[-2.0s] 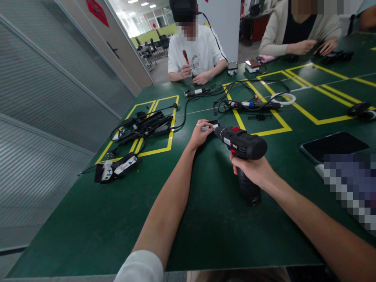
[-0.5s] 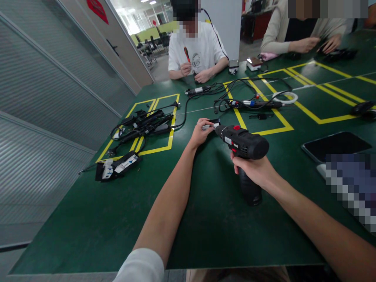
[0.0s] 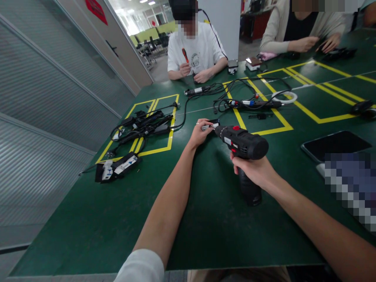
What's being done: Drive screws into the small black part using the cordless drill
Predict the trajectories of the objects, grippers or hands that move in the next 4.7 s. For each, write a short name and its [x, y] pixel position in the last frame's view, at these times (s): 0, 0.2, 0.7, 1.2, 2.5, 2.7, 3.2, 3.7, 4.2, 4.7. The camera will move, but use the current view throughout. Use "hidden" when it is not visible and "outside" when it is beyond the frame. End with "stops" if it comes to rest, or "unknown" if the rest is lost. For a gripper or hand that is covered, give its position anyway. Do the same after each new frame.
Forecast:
black and red cordless drill: [247, 151] [248, 151] [247, 152] [247, 151] [250, 152] [254, 153] [251, 154] [252, 153] [250, 154] [247, 155]

